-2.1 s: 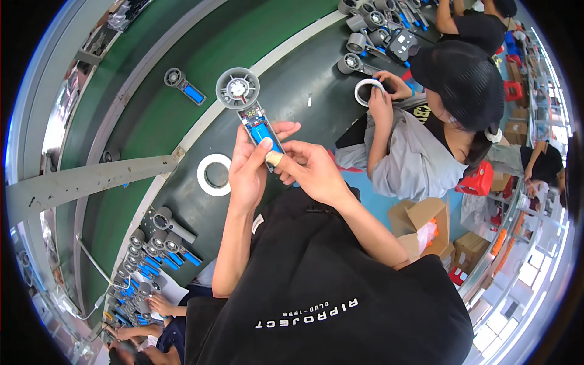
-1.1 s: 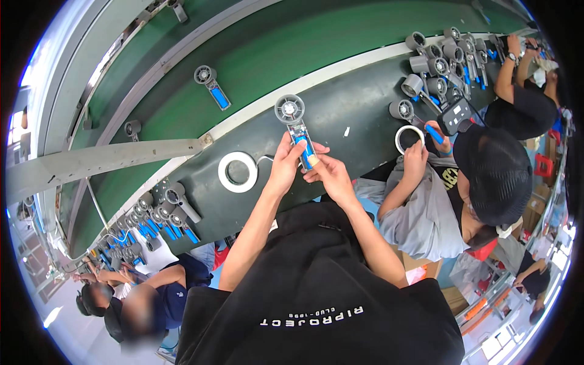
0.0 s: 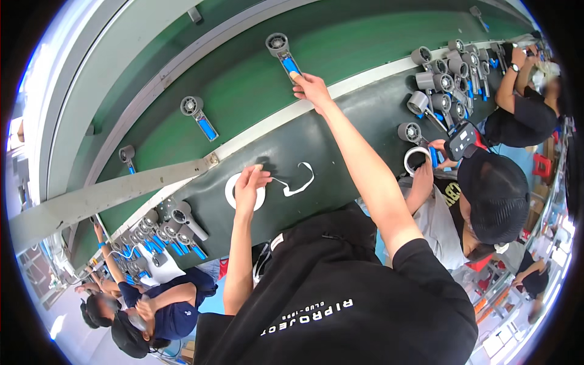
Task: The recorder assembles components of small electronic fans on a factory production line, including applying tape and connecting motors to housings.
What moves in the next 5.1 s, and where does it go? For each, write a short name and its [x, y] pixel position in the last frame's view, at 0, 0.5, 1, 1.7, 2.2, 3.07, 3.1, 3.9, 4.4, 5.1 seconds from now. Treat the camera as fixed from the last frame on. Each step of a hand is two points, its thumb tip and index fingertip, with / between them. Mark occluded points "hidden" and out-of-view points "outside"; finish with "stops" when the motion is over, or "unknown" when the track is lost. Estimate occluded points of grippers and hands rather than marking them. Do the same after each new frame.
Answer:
gray handheld fan with open handle: [284, 56] [230, 182] stops
gray handheld fan with open handle: [424, 109] [424, 109] [426, 106] [367, 106] [320, 179] [318, 166] stops
white tape roll: [245, 192] [245, 192] [245, 192] [245, 192] [245, 192] [244, 190] [244, 190] [250, 199] [253, 211] [276, 215]
blue cylindrical battery: hidden hidden hidden [366, 125] [317, 216] [330, 189] [328, 190] [326, 212] [326, 212] [329, 195]
left hand: [258, 169]/[263, 166] [237, 177]/[241, 173] [239, 182]/[236, 175] [277, 173]/[274, 164] [327, 196]/[324, 190] [258, 194]/[248, 186] [259, 195]/[250, 188] [264, 218]/[259, 198] [270, 217]/[267, 198] [250, 193]/[262, 199]
right hand: [292, 74]/[292, 79] [311, 87]/[320, 83] [411, 100]/[420, 93] [370, 107]/[389, 94] [350, 172]/[318, 170] [326, 189]/[333, 180] [325, 189]/[332, 181] [302, 216]/[299, 207] [321, 227]/[319, 220] [336, 192]/[341, 189]

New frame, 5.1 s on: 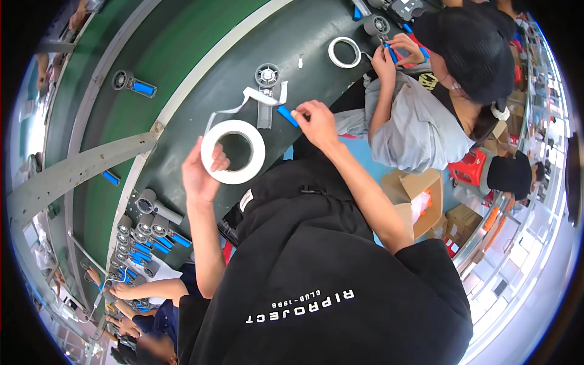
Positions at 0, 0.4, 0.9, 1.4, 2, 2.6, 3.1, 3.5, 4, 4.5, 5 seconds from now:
white tape roll: [233, 151] [211, 134] [252, 165] [256, 162] [251, 158] [249, 160] [250, 160] [254, 163] [252, 162] [239, 155] [249, 161]
blue cylindrical battery: [288, 116] [284, 118] [271, 131] [271, 132] [265, 131] stops
left hand: [198, 139]/[212, 139] [177, 119]/[195, 121] [227, 141]/[238, 152] [240, 129]/[248, 133] [239, 130]/[240, 131] [236, 133]/[237, 133] [243, 134]/[245, 134] [249, 136]/[249, 134] [246, 135]/[244, 134] [235, 128]/[231, 127] [245, 133]/[238, 133]
right hand: [296, 114]/[301, 109] [283, 123]/[287, 115] [273, 127]/[265, 131] [272, 127]/[265, 133] [269, 129]/[262, 128] [263, 130]/[259, 128] stops

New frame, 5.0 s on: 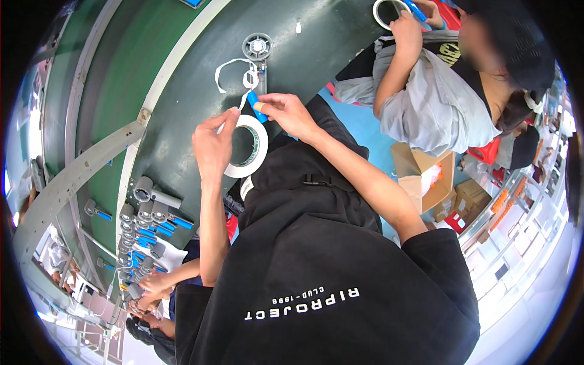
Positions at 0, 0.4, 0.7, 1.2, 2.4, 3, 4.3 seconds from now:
white tape roll: [242, 146] [245, 149] [246, 150] [250, 151] [242, 149] [257, 154] [257, 151]
left hand: [236, 112]/[230, 112] [243, 115]/[237, 111] [246, 116]/[242, 112] [247, 123]/[242, 112] [238, 123]/[232, 117] [254, 126]/[251, 116] [254, 128]/[252, 120]

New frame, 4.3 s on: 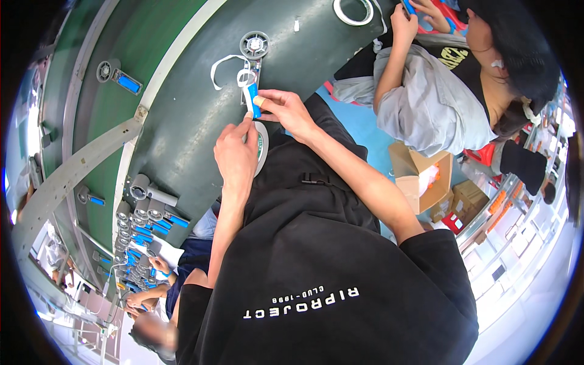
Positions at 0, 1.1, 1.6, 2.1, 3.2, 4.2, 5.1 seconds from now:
white tape roll: [254, 149] [246, 150] [240, 137] [245, 143] [251, 139] [245, 127] [248, 142]
left hand: [251, 125]/[249, 117] [250, 120]/[249, 120] [248, 121]/[239, 116] [249, 91]/[248, 91] [246, 97]/[248, 97] [263, 131]/[237, 120] [241, 111]/[247, 126]
right hand: [259, 99]/[253, 96] [254, 93]/[254, 96] [258, 91]/[254, 91] [256, 100]/[252, 95] [263, 88]/[255, 98] [267, 81]/[260, 93] [261, 99]/[251, 90]

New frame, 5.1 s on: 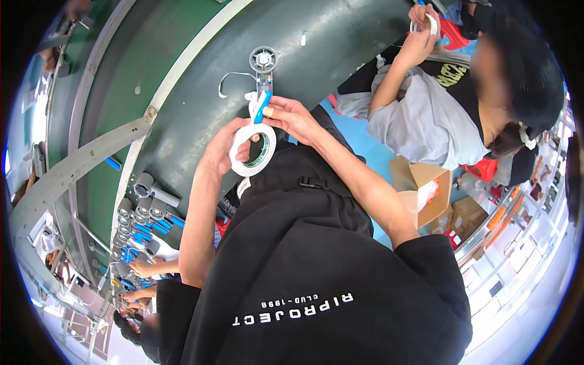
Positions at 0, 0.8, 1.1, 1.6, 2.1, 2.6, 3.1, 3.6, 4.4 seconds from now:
gray handheld fan with open handle: [264, 76] [264, 76] [264, 76] [266, 72] [214, 158] [119, 342] outside [121, 333] [127, 364]
white tape roll: [252, 150] [178, 138] [195, 131] stops
blue cylindrical battery: [262, 108] [283, 101] [298, 96] [319, 99] [325, 164] [295, 137] [276, 138] [273, 133] [269, 130]
left hand: [246, 120]/[252, 134] [197, 127]/[197, 135] [245, 108]/[241, 108] [285, 84]/[292, 77] [295, 101]/[290, 71] [271, 169]/[271, 64] [268, 179]/[264, 77] [260, 175]/[247, 74] [260, 174]/[253, 83]
right hand: [267, 109]/[257, 100] [290, 100]/[279, 95] [304, 95]/[296, 92] [327, 94]/[314, 95] [335, 176]/[317, 144] [301, 168]/[298, 120] [292, 162]/[291, 122] [286, 161]/[293, 126] [284, 151]/[289, 124]

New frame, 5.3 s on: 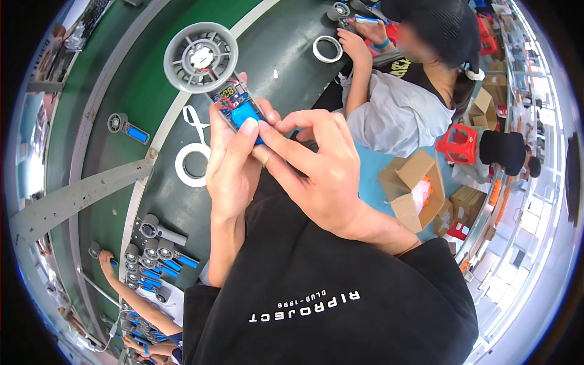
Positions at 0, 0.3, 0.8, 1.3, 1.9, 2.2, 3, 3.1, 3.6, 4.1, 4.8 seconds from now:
gray handheld fan with open handle: [222, 87] [224, 87] [228, 83] [233, 80] [250, 81] [243, 85] [243, 97] [239, 99] [248, 94] stops
blue cylindrical battery: [250, 124] [257, 137] [254, 126] [261, 126] [265, 139] [260, 140] [261, 149] [257, 152] [262, 153] [259, 151] [253, 145]
left hand: [249, 123]/[243, 80] [243, 125]/[243, 74] [241, 107]/[247, 69] [257, 113]/[253, 67] [266, 129]/[244, 84] [267, 128]/[240, 79] [266, 139]/[247, 96] [262, 137]/[244, 94] [267, 141]/[254, 98] [256, 131]/[233, 93] [255, 118]/[254, 100]
right hand: [271, 151]/[271, 130] [293, 141]/[301, 120] [278, 137]/[277, 167] [274, 151]/[268, 159] [273, 114]/[261, 100] [275, 119]/[272, 107] [275, 124]/[276, 120] [275, 125]/[275, 116] [278, 137]/[275, 117] [287, 135]/[279, 115] [272, 128]/[272, 113]

